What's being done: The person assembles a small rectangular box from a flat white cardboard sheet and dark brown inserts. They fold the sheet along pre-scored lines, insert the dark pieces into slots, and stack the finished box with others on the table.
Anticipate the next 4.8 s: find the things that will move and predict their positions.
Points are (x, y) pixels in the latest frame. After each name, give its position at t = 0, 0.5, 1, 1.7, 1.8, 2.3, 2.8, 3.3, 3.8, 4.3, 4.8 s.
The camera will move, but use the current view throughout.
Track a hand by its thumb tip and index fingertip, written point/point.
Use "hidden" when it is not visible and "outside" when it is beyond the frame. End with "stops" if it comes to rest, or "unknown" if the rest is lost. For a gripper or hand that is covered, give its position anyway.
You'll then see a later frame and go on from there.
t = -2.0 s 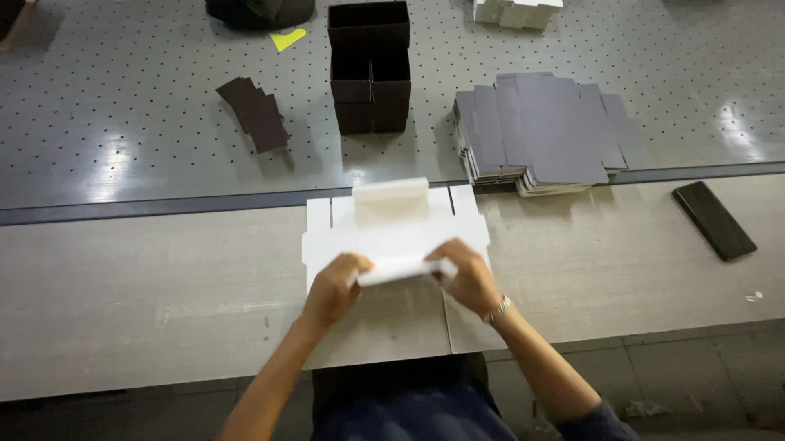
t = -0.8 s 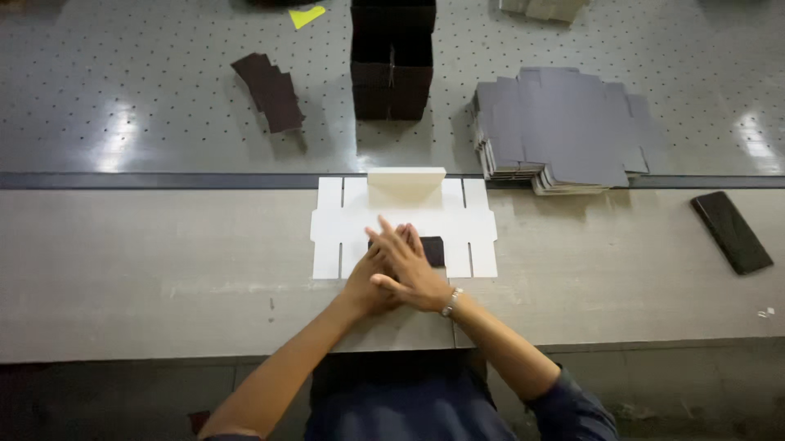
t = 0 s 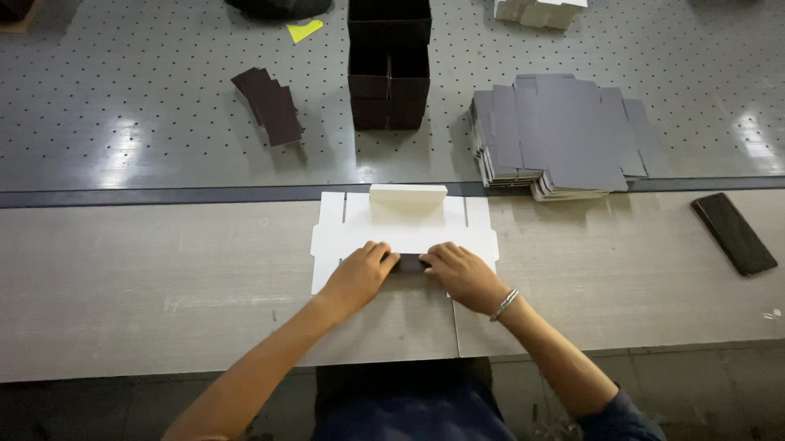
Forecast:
white and dark brown cardboard box blank: (405, 240) (406, 239) (417, 238) (380, 226) (386, 243) (424, 295) (458, 267) (400, 247) (400, 238) (401, 237) (400, 228)
left hand: (386, 267)/(394, 259) (407, 250)/(413, 233) (391, 299)/(390, 219) (331, 264)/(347, 262) (352, 277)/(371, 275) (397, 431)/(452, 363) (403, 319)/(450, 309) (390, 329)/(404, 299) (390, 321)/(401, 291) (385, 321)/(389, 285) (391, 271)/(402, 263)
right hand: (426, 271)/(426, 262) (426, 240)/(414, 224) (435, 260)/(428, 254) (444, 225)/(442, 208) (423, 246)/(411, 225) (456, 282)/(465, 284) (483, 243)/(520, 212) (476, 289)/(451, 272) (452, 300)/(439, 269) (452, 280)/(447, 264) (427, 252)/(425, 220)

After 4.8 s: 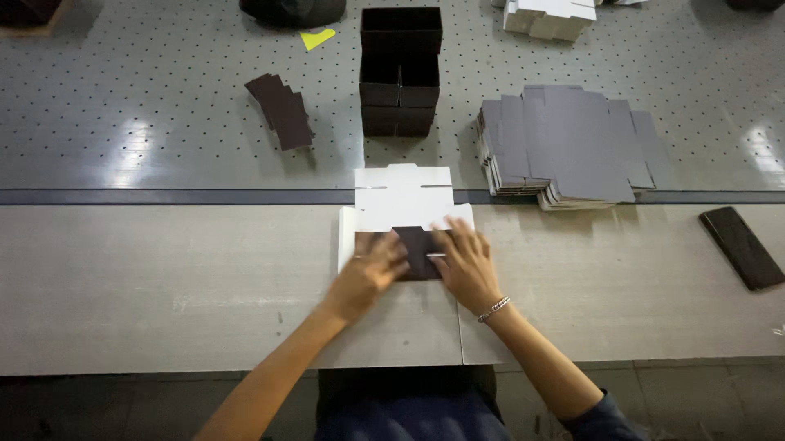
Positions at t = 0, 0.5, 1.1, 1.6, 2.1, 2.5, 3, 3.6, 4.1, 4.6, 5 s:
white and dark brown cardboard box blank: (405, 233) (401, 231) (407, 227) (408, 216) (406, 220) (406, 228) (405, 229) (421, 244) (431, 263) (430, 260) (379, 202)
left hand: (395, 275)/(406, 267) (413, 276)/(411, 234) (390, 299)/(395, 297) (403, 286)/(409, 265) (405, 286)/(403, 268) (400, 268)/(402, 246) (401, 275)/(408, 242) (369, 258)/(373, 267) (364, 292)/(367, 279) (380, 282)/(358, 240) (333, 249)/(324, 246)
right hand: (431, 257)/(430, 226) (416, 270)/(411, 236) (438, 301)/(429, 292) (420, 271)/(413, 249) (410, 290)/(414, 267) (420, 256)/(418, 243) (363, 291)/(362, 238) (414, 318)/(404, 303) (398, 295)/(391, 282) (381, 280)/(374, 253) (387, 320)/(384, 282)

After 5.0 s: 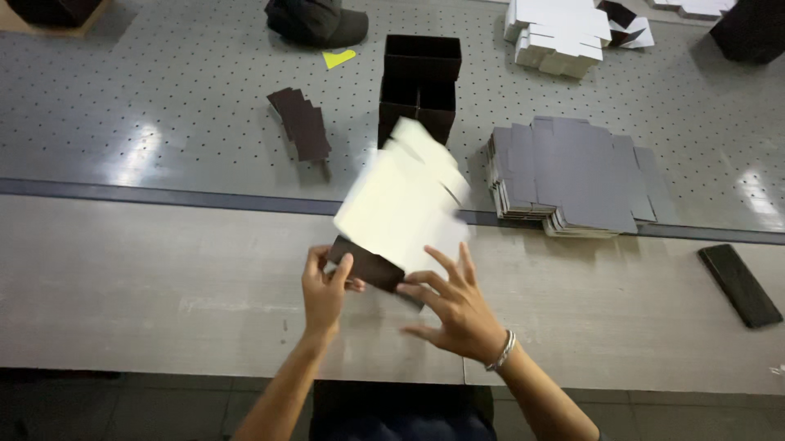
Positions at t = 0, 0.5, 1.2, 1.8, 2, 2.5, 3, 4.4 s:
white and dark brown cardboard box blank: (396, 214) (382, 242) (381, 320) (394, 304) (388, 281) (400, 258) (401, 259) (407, 256)
left hand: (347, 257)/(339, 253) (422, 314)/(405, 339) (427, 349)/(446, 319) (431, 304)/(440, 273) (426, 271)/(441, 242) (434, 285)/(441, 262) (429, 282)/(443, 254) (383, 274)/(376, 231)
right hand: (398, 330)/(397, 292) (414, 330)/(409, 292) (442, 386)/(431, 342) (464, 328)/(443, 319) (470, 313)/(447, 305) (460, 306)/(451, 275) (457, 262)/(476, 242) (466, 260)/(468, 257)

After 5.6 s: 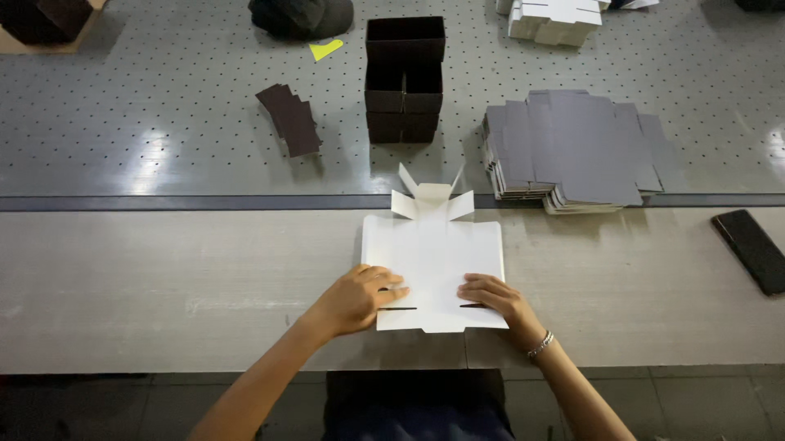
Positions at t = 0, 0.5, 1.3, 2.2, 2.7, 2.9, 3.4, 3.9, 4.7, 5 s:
white and dark brown cardboard box blank: (432, 255) (421, 244) (412, 229) (413, 229) (411, 236) (410, 240) (410, 239) (420, 244) (418, 252) (421, 251)
left hand: (374, 306)/(402, 295) (397, 281)/(384, 240) (394, 262)/(400, 243) (409, 285)/(410, 278) (407, 300)/(413, 284) (408, 293)/(404, 287) (422, 280)/(419, 247) (394, 283)/(389, 286) (365, 287)/(362, 278) (371, 264)/(351, 230)
right hand: (466, 313)/(461, 298) (448, 276)/(467, 234) (442, 265)/(443, 245) (428, 281)/(426, 257) (414, 305)/(416, 278) (422, 289)/(427, 286) (415, 262)/(414, 241) (421, 328)/(398, 293) (391, 282)/(386, 269) (373, 266)/(376, 231)

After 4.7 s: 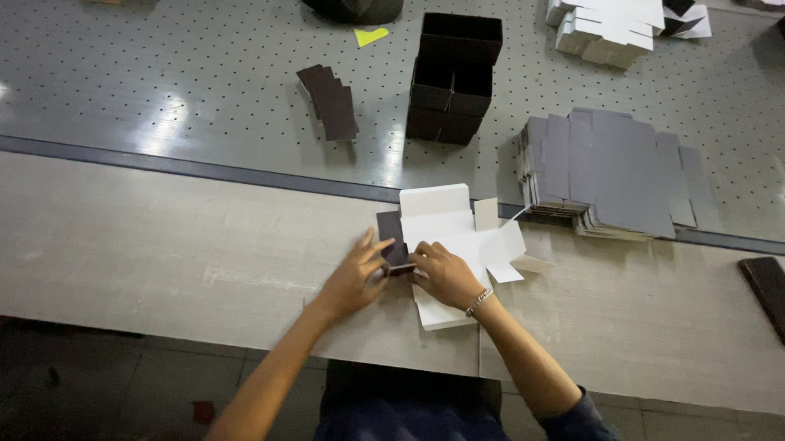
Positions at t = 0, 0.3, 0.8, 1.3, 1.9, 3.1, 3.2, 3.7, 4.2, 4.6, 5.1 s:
white and dark brown cardboard box blank: (446, 252) (449, 252) (447, 261) (420, 230) (413, 270) (419, 270) (418, 271) (418, 269) (422, 265) (435, 262) (436, 255)
left hand: (389, 280)/(387, 271) (396, 258)/(380, 221) (388, 244)/(387, 239) (428, 287)/(433, 292) (443, 288)/(459, 262) (457, 292)/(473, 276) (457, 292)/(473, 277) (458, 297)/(462, 253) (361, 325)/(359, 287) (404, 270)/(413, 262) (414, 261)/(410, 260)
right hand: (414, 279)/(411, 265) (400, 260)/(406, 226) (409, 306)/(405, 303) (440, 280)/(432, 261) (478, 307)/(460, 290) (476, 322)/(468, 299) (477, 322)/(466, 290) (469, 276)/(488, 256) (476, 274)/(485, 252) (471, 267)/(473, 254) (454, 266)/(458, 266)

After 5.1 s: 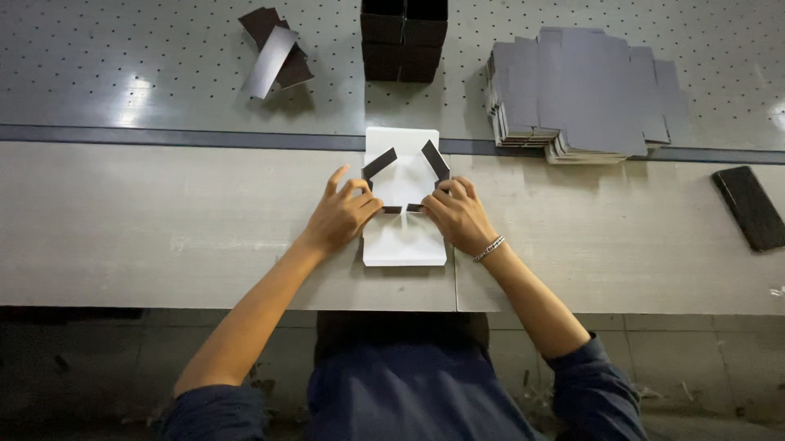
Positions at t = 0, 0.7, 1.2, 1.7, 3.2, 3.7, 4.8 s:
white and dark brown cardboard box blank: (404, 198) (403, 199) (405, 192) (406, 180) (429, 188) (421, 180) (425, 156)
left hand: (381, 207)/(378, 206) (381, 215)/(387, 208) (352, 227)/(389, 208) (391, 206)/(387, 176) (403, 223)/(397, 229) (389, 246)/(401, 223) (410, 209)/(412, 200)
right hand: (425, 209)/(428, 208) (421, 214)/(413, 205) (450, 219)/(413, 202) (441, 188)/(445, 163) (418, 237)/(420, 238) (415, 224)/(419, 225) (429, 199)/(429, 187)

